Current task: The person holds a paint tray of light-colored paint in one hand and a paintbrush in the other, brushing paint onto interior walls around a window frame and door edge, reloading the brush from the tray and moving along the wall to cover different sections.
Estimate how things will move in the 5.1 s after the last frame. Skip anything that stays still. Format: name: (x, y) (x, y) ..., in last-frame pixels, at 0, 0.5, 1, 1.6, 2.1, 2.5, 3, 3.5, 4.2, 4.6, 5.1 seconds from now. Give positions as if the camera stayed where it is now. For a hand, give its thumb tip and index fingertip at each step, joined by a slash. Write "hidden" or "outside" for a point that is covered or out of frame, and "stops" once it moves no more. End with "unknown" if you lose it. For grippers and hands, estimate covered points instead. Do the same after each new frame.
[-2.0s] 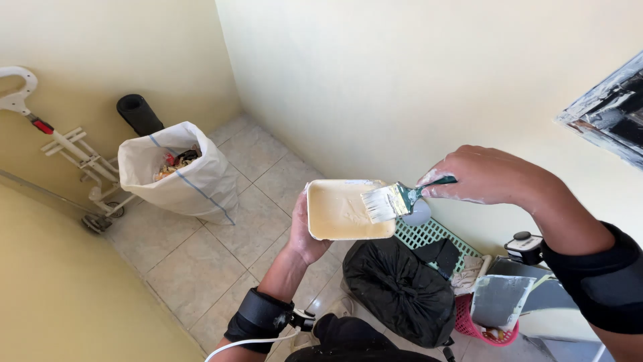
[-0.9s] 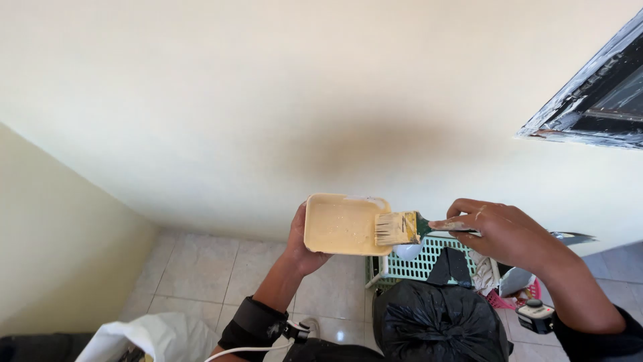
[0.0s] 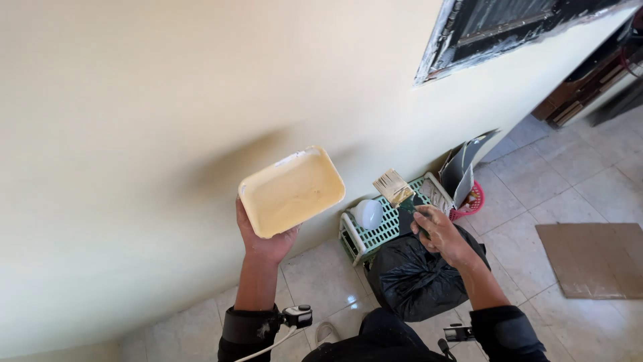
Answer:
rectangular plastic paint tray: (291, 192) (326, 155) (335, 157) (318, 169) (320, 175) (336, 163) (361, 151) (379, 142) (370, 136) (383, 116) (389, 124)
green-handled paintbrush: (404, 197) (401, 125) (400, 134) (377, 170) (402, 129) (418, 116) (419, 143) (412, 153) (415, 158) (443, 102) (433, 128)
left hand: (240, 192)/(270, 177) (280, 161)/(307, 145) (292, 160)/(319, 146) (276, 173)/(301, 158) (279, 178)/(303, 162) (296, 164)/(319, 150) (325, 147)/(348, 138) (344, 134)/(365, 127) (337, 129)/(358, 122) (351, 116)/(371, 103) (363, 121)/(380, 111)
right hand: (417, 212)/(412, 211) (413, 142)/(405, 148) (409, 145)/(403, 151) (381, 174)/(382, 183) (410, 139)/(405, 144) (426, 130)/(421, 130) (427, 147)/(424, 150) (421, 155)/(418, 160) (421, 159)/(419, 166) (452, 115)/(444, 118) (439, 135)/(434, 142)

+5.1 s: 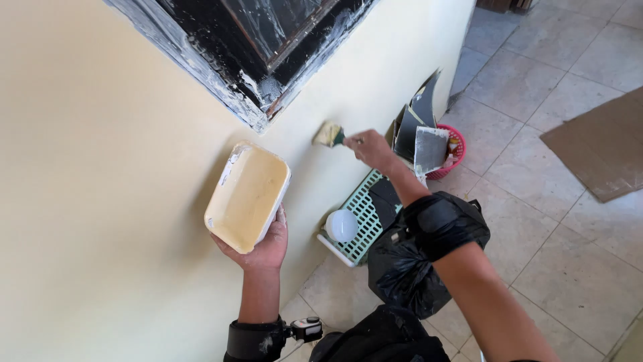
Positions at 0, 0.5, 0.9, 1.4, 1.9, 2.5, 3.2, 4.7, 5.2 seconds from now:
rectangular plastic paint tray: (247, 197) (254, 198) (266, 197) (252, 206) (247, 214) (239, 226) (230, 241) (178, 268) (184, 276)
green-handled paintbrush: (337, 136) (354, 148) (338, 98) (329, 120) (346, 157) (354, 172) (327, 177) outside (250, 179)
left hand: (209, 219)/(232, 188) (219, 218)/(241, 191) (234, 211)/(256, 188) (223, 217)/(245, 194) (215, 227)/(237, 202) (208, 242)/(228, 218) (198, 261)/(217, 234) (129, 307)/(148, 266) (137, 314)/(155, 277)
right hand: (346, 142)/(348, 149) (357, 148)/(359, 150) (353, 110)/(347, 116) (340, 126)/(341, 127) (352, 158)/(355, 159) (357, 171)/(363, 175) (335, 179)/(340, 186) (58, 71)/(54, 29) (267, 178)/(276, 177)

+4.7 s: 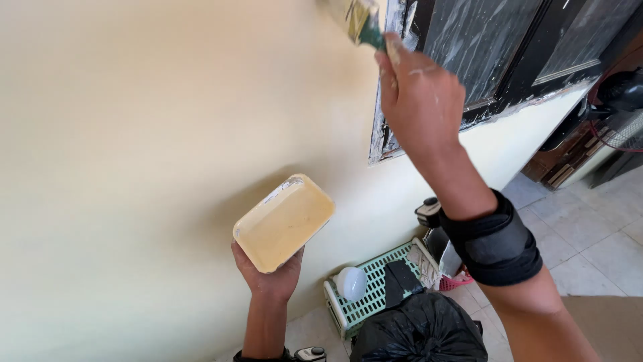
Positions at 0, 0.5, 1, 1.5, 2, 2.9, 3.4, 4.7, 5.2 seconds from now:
rectangular plastic paint tray: (283, 223) (280, 233) (282, 228) (282, 232) (283, 235) (306, 255) (320, 262) (304, 261) (275, 259)
green-handled paintbrush: (367, 27) (355, 190) (348, 107) (356, 112) (347, 197) (333, 252) (318, 256) (336, 246) (353, 226)
left hand: (236, 232)/(263, 210) (232, 242)/(258, 222) (233, 238)/(259, 216) (230, 244)/(258, 221) (236, 245)/(262, 223) (257, 256)/(281, 241) (269, 253)/(296, 243) (255, 254)/(279, 244) (228, 260)/(251, 247)
right hand: (377, 69)/(385, 51) (371, 196)/(374, 199) (364, 131)/(370, 118) (375, 120)/(374, 121) (362, 207)/(366, 204) (359, 250)/(345, 244) (342, 257)/(321, 249) (358, 245)/(341, 236) (380, 230)/(366, 214)

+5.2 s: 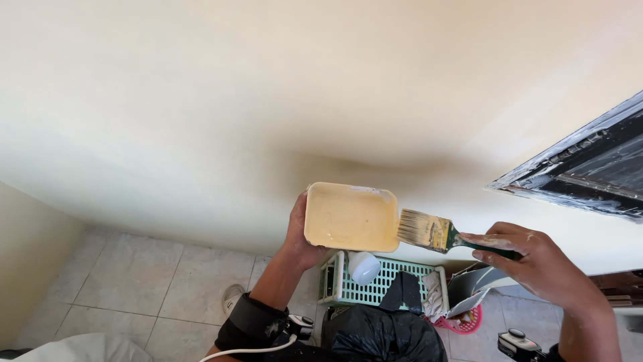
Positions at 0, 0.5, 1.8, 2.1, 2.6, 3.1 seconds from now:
rectangular plastic paint tray: (352, 217) (355, 214) (346, 193) (356, 188) (348, 206) (301, 206)
green-handled paintbrush: (446, 235) (429, 233) (497, 207) (571, 160) (611, 113) (430, 179)
left hand: (310, 191)/(335, 192) (312, 186)/(337, 186) (304, 171)/(329, 163) (313, 160)/(345, 158) (306, 183)/(330, 181) (259, 186)/(281, 182)
right hand: (476, 258)/(467, 234) (463, 238)/(453, 240) (488, 243)/(503, 220) (563, 202)/(580, 167) (598, 166)/(628, 122) (426, 207)/(436, 188)

